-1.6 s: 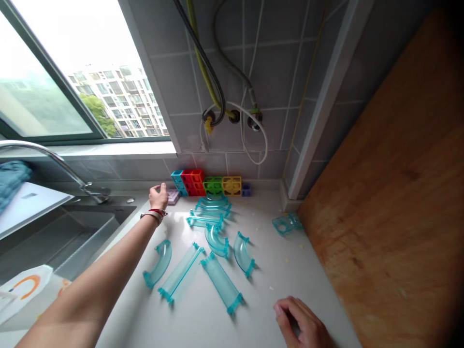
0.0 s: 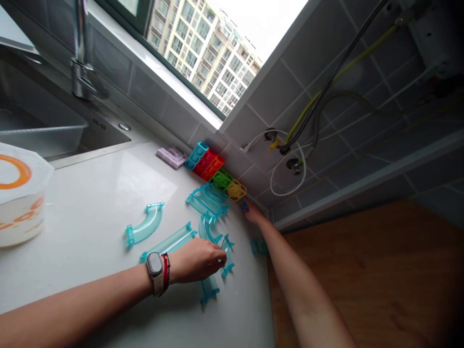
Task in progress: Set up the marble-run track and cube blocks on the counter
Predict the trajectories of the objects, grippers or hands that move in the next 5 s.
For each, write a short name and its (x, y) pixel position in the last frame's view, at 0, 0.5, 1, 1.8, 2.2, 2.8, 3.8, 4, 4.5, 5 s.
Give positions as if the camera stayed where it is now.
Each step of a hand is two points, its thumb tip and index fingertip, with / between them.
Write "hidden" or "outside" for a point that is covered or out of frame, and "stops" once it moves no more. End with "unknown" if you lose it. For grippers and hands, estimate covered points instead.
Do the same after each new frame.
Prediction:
dark blue cube block: (244, 207) (252, 226) stops
yellow cube block: (241, 190) (241, 190) (237, 193) (235, 208) (235, 208) (245, 207) (249, 230) (251, 232) (246, 239) (264, 240)
yellow cube block: (237, 197) (237, 197) hidden hidden hidden hidden (233, 256) (236, 255) (234, 256) (263, 258)
yellow cube block: (233, 186) (233, 186) (233, 186) (233, 186) (232, 190) (240, 194) (231, 218) (232, 222) (227, 230) (218, 210)
yellow cube block: (231, 192) (231, 192) hidden hidden hidden hidden (218, 262) (218, 257) (214, 255) (198, 236)
left hand: (220, 263)/(220, 268) (220, 260)/(220, 267) (219, 260)/(221, 265) (219, 262)/(221, 266) (219, 263)/(219, 266) (219, 261)/(220, 266) (232, 251)/(226, 222) (233, 247)/(228, 227) (232, 246)/(234, 234) (226, 221)/(223, 213)
right hand: (241, 209)/(243, 204) (251, 215)/(253, 212) (234, 194)/(235, 186) (236, 195)/(238, 190) (233, 191)/(235, 186) (237, 190)/(239, 185) (242, 234)/(250, 232) (245, 235)/(252, 235) (245, 247)/(246, 243) (267, 244)/(267, 244)

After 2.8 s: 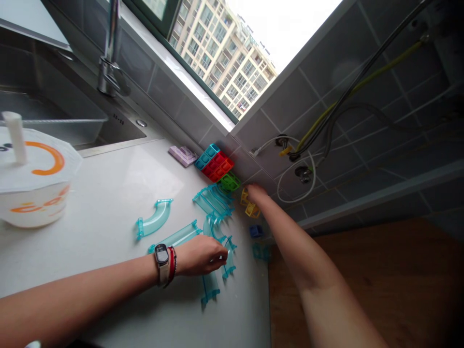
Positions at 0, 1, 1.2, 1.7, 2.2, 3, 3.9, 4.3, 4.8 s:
yellow cube block: (252, 210) (256, 232) (258, 234) (251, 240) (267, 244) (253, 241) stops
yellow cube block: hidden (236, 257) (239, 256) (237, 257) (264, 262) (265, 290) (233, 175) (226, 178) (250, 195)
yellow cube block: (246, 196) (237, 219) (238, 223) (233, 231) (226, 210) (213, 193) (218, 205) (218, 203) (219, 207)
yellow cube block: hidden (220, 262) (221, 257) (217, 254) (203, 234) (200, 218) (206, 237) stops
left hand: (223, 261)/(223, 266) (237, 252)/(232, 223) (238, 249)/(234, 228) (238, 247)/(239, 235) (234, 222)/(230, 213) (222, 207)/(220, 191) (218, 203)/(222, 203) (217, 202)/(222, 201) (217, 204)/(223, 206)
right hand: (243, 192)/(245, 188) (247, 236)/(255, 235) (250, 238)/(257, 238) (250, 250)/(250, 246) (271, 248)/(270, 249) (268, 267)/(266, 263) (241, 157)/(239, 160) (214, 178)/(221, 168) (244, 188)/(245, 188)

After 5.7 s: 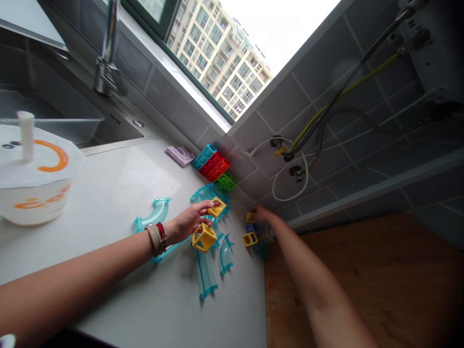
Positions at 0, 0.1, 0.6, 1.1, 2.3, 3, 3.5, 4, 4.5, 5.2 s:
yellow cube block: (216, 207) (216, 207) (216, 202) (216, 194) (182, 189) stops
yellow cube block: (204, 238) (204, 238) (206, 237) (206, 235) (183, 175) (165, 185) (180, 201) stops
left hand: (215, 204)/(220, 206) (215, 204)/(220, 205) (216, 203)/(220, 199) (206, 190)/(217, 192) (161, 153)/(174, 159) (156, 161)/(151, 158) (173, 190)/(167, 181) (245, 192)/(245, 185) (236, 192)/(237, 186) (230, 190)/(232, 184)
right hand: (248, 210)/(249, 207) (249, 207)/(250, 205) (228, 192)/(227, 193) (213, 199)/(211, 185) (256, 264)/(249, 260) (252, 256)/(244, 258) (250, 256)/(241, 258) (248, 257)/(240, 262) (244, 255)/(237, 262) (241, 255)/(235, 260)

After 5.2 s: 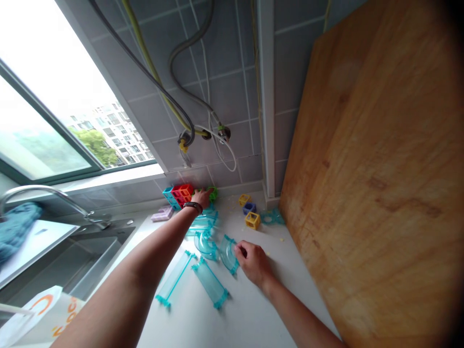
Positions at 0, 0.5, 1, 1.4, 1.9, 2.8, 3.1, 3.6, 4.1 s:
green cube block: hidden hidden hidden hidden hidden hidden hidden (228, 216) (233, 240)
green cube block: hidden hidden hidden hidden hidden hidden hidden (230, 235) (236, 261)
green double cube block: (212, 195) (208, 196) (209, 194) (204, 197) (208, 197) (215, 196) (215, 189) (210, 222) (222, 252)
right hand: (237, 248)/(236, 256) (237, 248)/(236, 255) (237, 248)/(236, 255) (237, 248)/(235, 254) (237, 247)/(236, 256) (237, 247)/(235, 255) (237, 246)/(236, 254) (243, 246)/(240, 231) (239, 252)/(235, 246)

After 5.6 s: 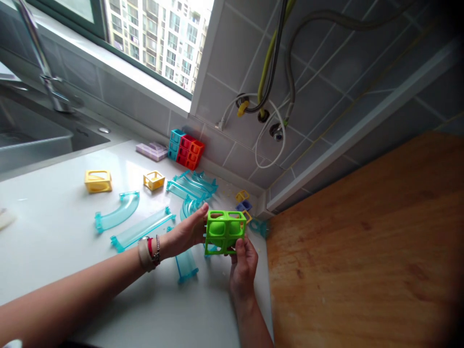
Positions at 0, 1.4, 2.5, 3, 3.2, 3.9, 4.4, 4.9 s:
green cube block: (236, 223) (233, 237) (242, 242) (243, 241) (246, 243) (257, 240) (254, 238) (249, 238)
green cube block: (232, 244) (223, 259) (234, 265) (235, 266) (234, 270) (227, 290) (224, 305) (227, 306)
green double cube block: (216, 232) (211, 238) (219, 245) (219, 245) (218, 249) (217, 259) (217, 271) (218, 271)
left hand: (211, 205)/(230, 220) (215, 223)/(220, 227) (232, 250)/(229, 234) (232, 247)/(230, 236) (232, 248)/(232, 237) (234, 263)/(236, 253) (231, 280)/(240, 260) (230, 281)/(240, 260)
right hand: (240, 240)/(234, 241) (237, 245)/(236, 237) (247, 242)/(240, 237) (249, 242)/(239, 238) (255, 238)/(238, 234) (264, 237)/(245, 232) (260, 237)/(244, 231) (258, 235)/(240, 234)

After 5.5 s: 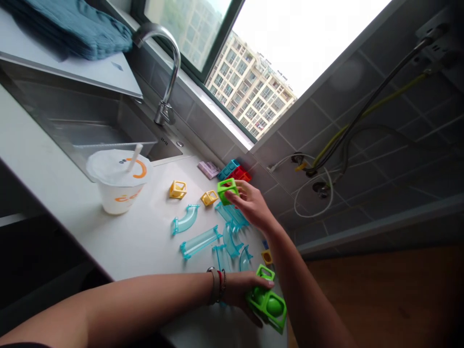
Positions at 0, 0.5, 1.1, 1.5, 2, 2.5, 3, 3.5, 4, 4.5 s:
green cube block: (228, 190) (180, 182) stops
green cube block: (274, 309) (271, 297) (268, 283) (265, 291) (263, 301) (279, 303) (237, 196) (215, 190) stops
green double cube block: (261, 287) (258, 277) (255, 265) (259, 268) (260, 271) (256, 260) (255, 263) (252, 271) (256, 262) (257, 261)
left hand: (274, 292)/(275, 297) (270, 284)/(277, 294) (267, 252)/(264, 259) (270, 257)/(266, 262) (269, 254)/(265, 268) (259, 235)/(263, 258) (255, 235)/(265, 261) (260, 241)/(265, 256) stops
right hand: (227, 193)/(225, 186) (180, 190)/(186, 168) (286, 300)/(286, 287) (268, 310)/(265, 292) (264, 315)/(256, 303) (288, 318)/(273, 304) (235, 200)/(237, 206) (227, 186)/(243, 180) (293, 274)/(291, 270) (281, 231)/(283, 230)

